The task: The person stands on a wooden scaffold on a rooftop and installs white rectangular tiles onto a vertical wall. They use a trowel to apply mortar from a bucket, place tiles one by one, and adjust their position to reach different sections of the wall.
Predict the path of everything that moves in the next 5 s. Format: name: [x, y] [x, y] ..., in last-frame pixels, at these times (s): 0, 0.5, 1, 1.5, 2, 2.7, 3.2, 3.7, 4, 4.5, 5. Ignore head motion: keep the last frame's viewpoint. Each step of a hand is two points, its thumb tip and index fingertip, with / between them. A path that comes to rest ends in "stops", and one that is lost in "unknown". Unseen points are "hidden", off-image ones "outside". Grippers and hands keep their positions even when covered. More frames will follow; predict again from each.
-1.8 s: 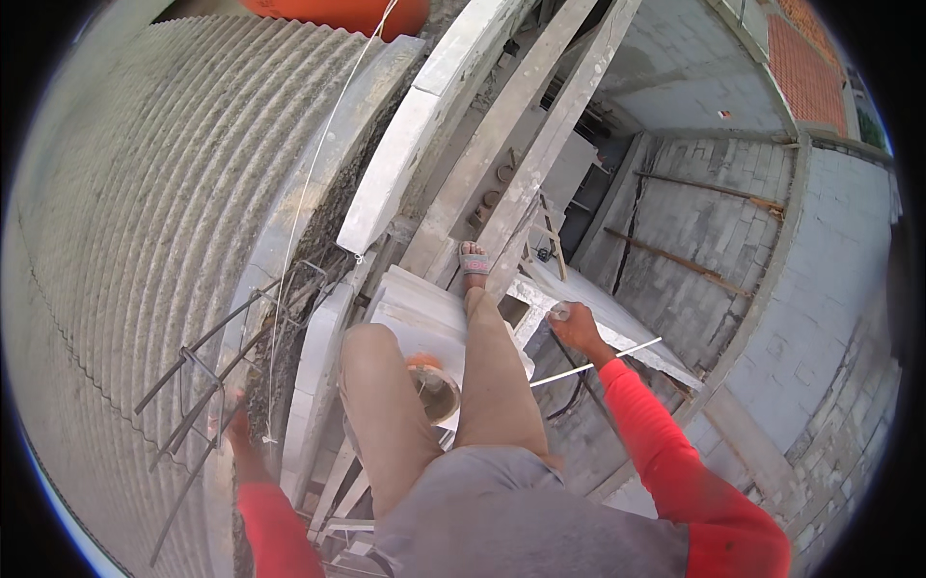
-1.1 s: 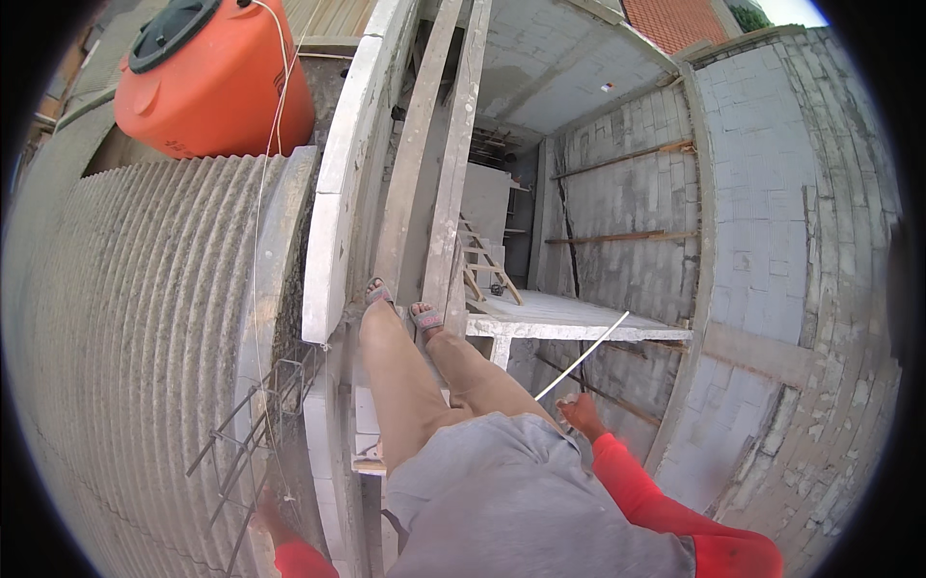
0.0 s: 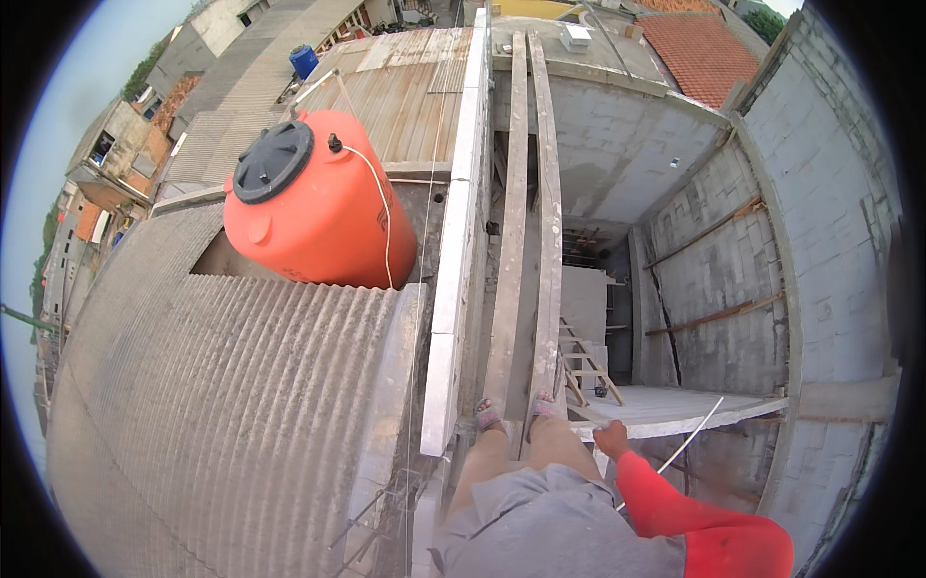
left hand: [413, 507]/[403, 512] [446, 495]/[437, 493] [742, 404]/[744, 303] unknown
right hand: [595, 430]/[602, 434] [614, 424]/[616, 427] [615, 480]/[616, 484] [558, 515]/[551, 521] [533, 513]/[527, 518] [591, 492]/[590, 495] [615, 459]/[614, 465] [658, 386]/[651, 383] [655, 335]/[645, 316] [597, 398]/[602, 393] [621, 462]/[624, 468]

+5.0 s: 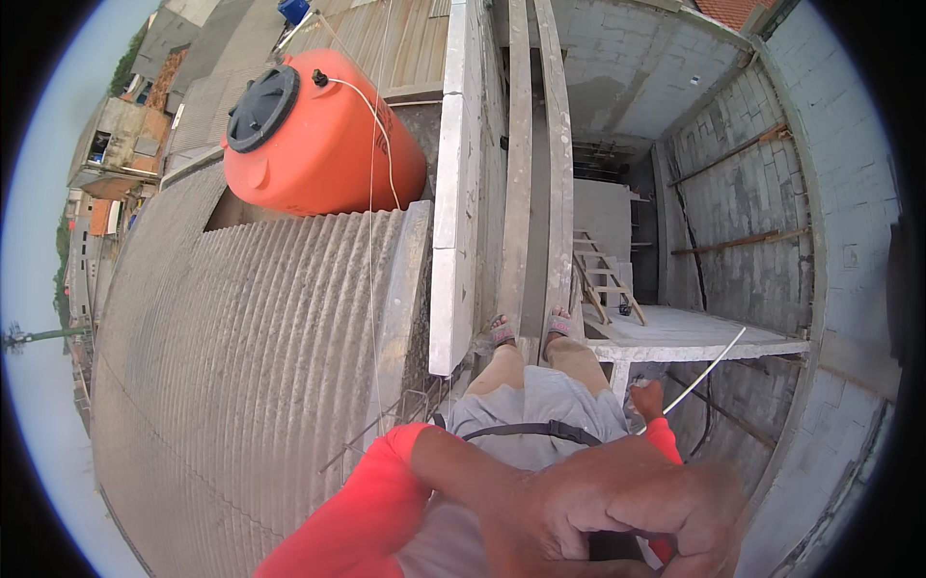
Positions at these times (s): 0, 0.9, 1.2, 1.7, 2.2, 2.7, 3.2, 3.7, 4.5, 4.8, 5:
left hand: outside [574, 557]/[589, 547] [695, 433]/[722, 404] [759, 524]/[802, 480] [634, 290]/[641, 262] [461, 380]/[442, 373] [489, 321]/[472, 319] [469, 338]/[450, 329] [554, 362]/[547, 348] [630, 458]/[616, 446] [671, 545]/[656, 549]
right hand: [633, 386]/[635, 393] [612, 364]/[611, 369] [626, 362]/[624, 366] [621, 377]/[621, 381] [607, 391]/[603, 395] [528, 466]/[523, 472] [472, 482]/[485, 481] [469, 474]/[470, 479] [481, 463]/[465, 464] [483, 473]/[472, 466] [498, 484]/[492, 478]

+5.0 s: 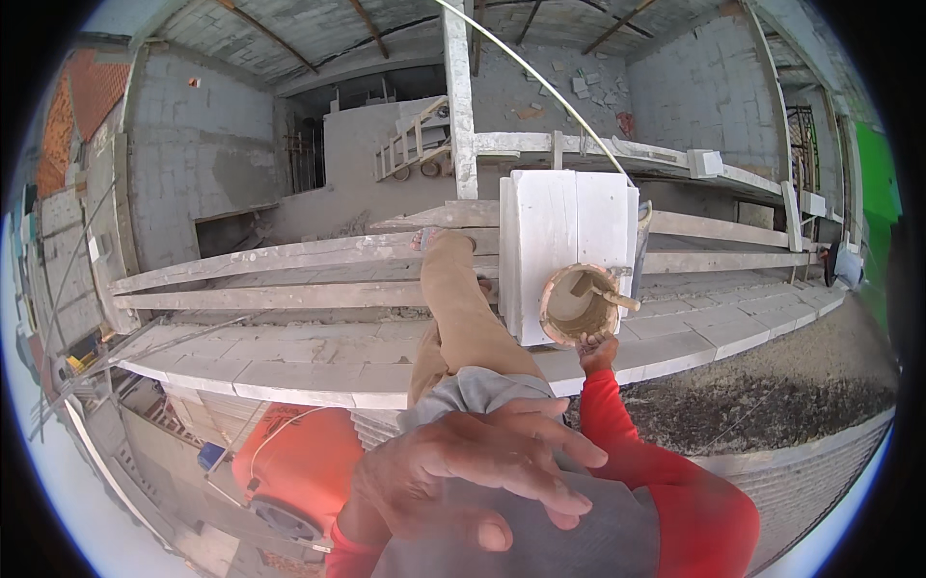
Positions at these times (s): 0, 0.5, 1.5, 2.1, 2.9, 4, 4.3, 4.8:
orange mortar bucket with trowel: [580, 305] [585, 270] [530, 199] [459, 186] [397, 177] [274, 219] [211, 220] [136, 269]
left hand: [492, 547]/[558, 492] outside [369, 434]/[373, 426] [331, 401]/[338, 394] [329, 368]/[335, 367] [220, 378]/[232, 388] [225, 379]/[236, 389] [232, 379]/[244, 386]
right hand: [605, 329]/[597, 335] [601, 285]/[605, 282] [563, 202]/[565, 191] [480, 188]/[487, 176] [408, 142]/[419, 150] [263, 206]/[269, 215] [192, 208]/[193, 211] [113, 268]/[112, 271]

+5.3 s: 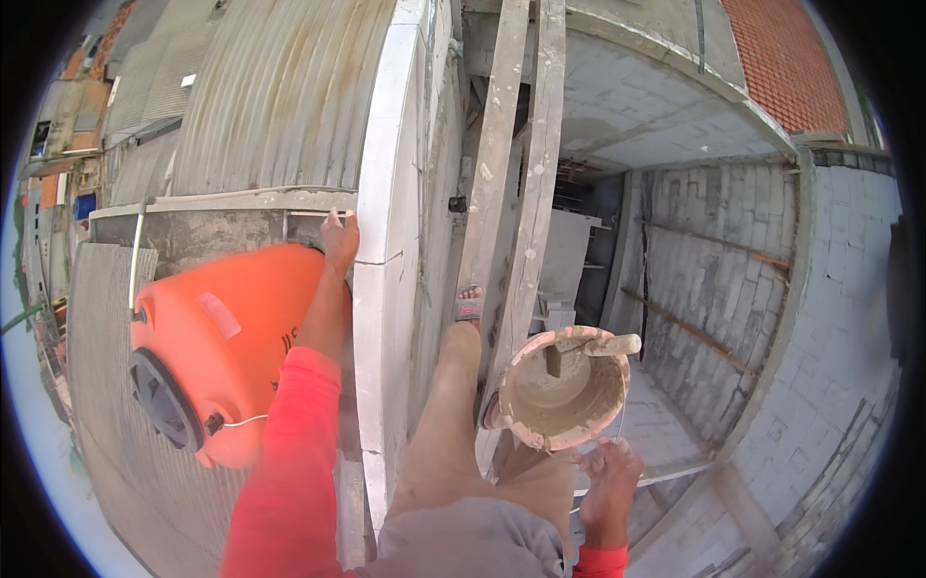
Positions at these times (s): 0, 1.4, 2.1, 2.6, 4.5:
orange mortar bucket with trowel: [563, 389] [612, 59] outside outside outside
left hand: [351, 213]/[331, 212] [378, 170]/[350, 171] outside/[387, 5] outside outside
right hand: [606, 438]/[603, 454] [646, 66]/[644, 73] outside outside outside

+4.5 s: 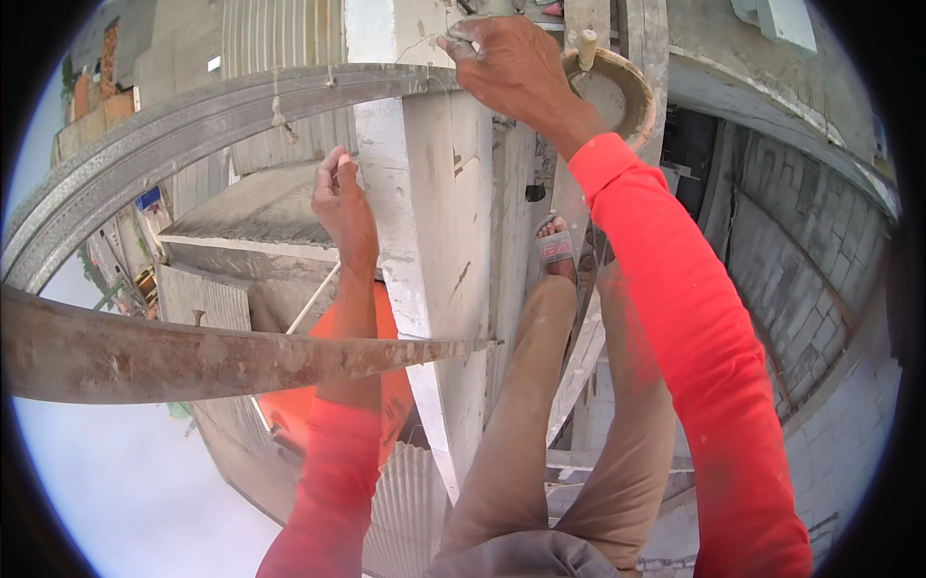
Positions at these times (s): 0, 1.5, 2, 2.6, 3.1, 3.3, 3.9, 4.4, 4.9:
thin guide string: [420, 46] [295, 73] [291, 78] [286, 99] [282, 102] [285, 97] [320, 100] [300, 139] [292, 114]
left hand: [349, 157]/[350, 148] [258, 140]/[272, 133] [257, 136]/[270, 133] [283, 158]/[292, 145] [277, 150]/[289, 137] [282, 156]/[296, 143] [276, 164]/[291, 156] [294, 153]/[317, 152] [226, 128]/[218, 110]
right hand: [449, 64]/[455, 53] outside/[355, 5] outside/[401, 12] outside outside/[465, 17] outside/[461, 10] [379, 161]/[386, 173] [302, 204]/[316, 236] [260, 44]/[299, 49]

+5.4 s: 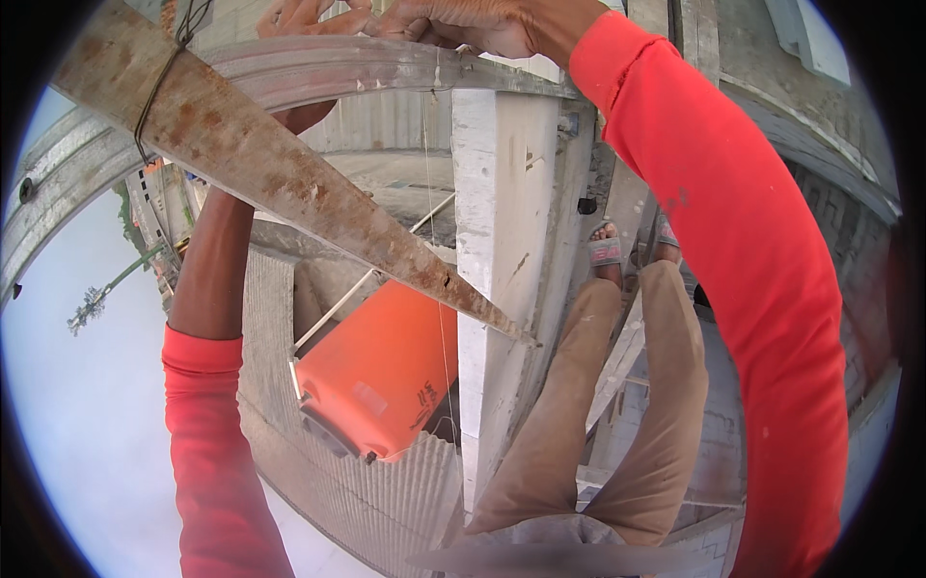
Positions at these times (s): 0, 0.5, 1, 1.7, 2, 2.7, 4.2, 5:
thin guide string: [433, 79] [434, 80] [441, 59] [447, 74] [447, 67] [440, 66] hidden hidden
left hand: [363, 37]/[368, 1] [361, 94]/[365, 67] [452, 90]/[423, 57] [446, 90]/[427, 58] [447, 90]/[428, 58] [448, 89]/[429, 52] [494, 116]/[427, 146] [449, 155]/[396, 185]
right hand: [376, 37]/[385, 53] [423, 24]/[420, 26] [496, 25]/[492, 31] [474, 83]/[481, 107] [480, 77]/[488, 82] [487, 97]/[487, 81] [790, 104]/[789, 117] [822, 54]/[825, 72]

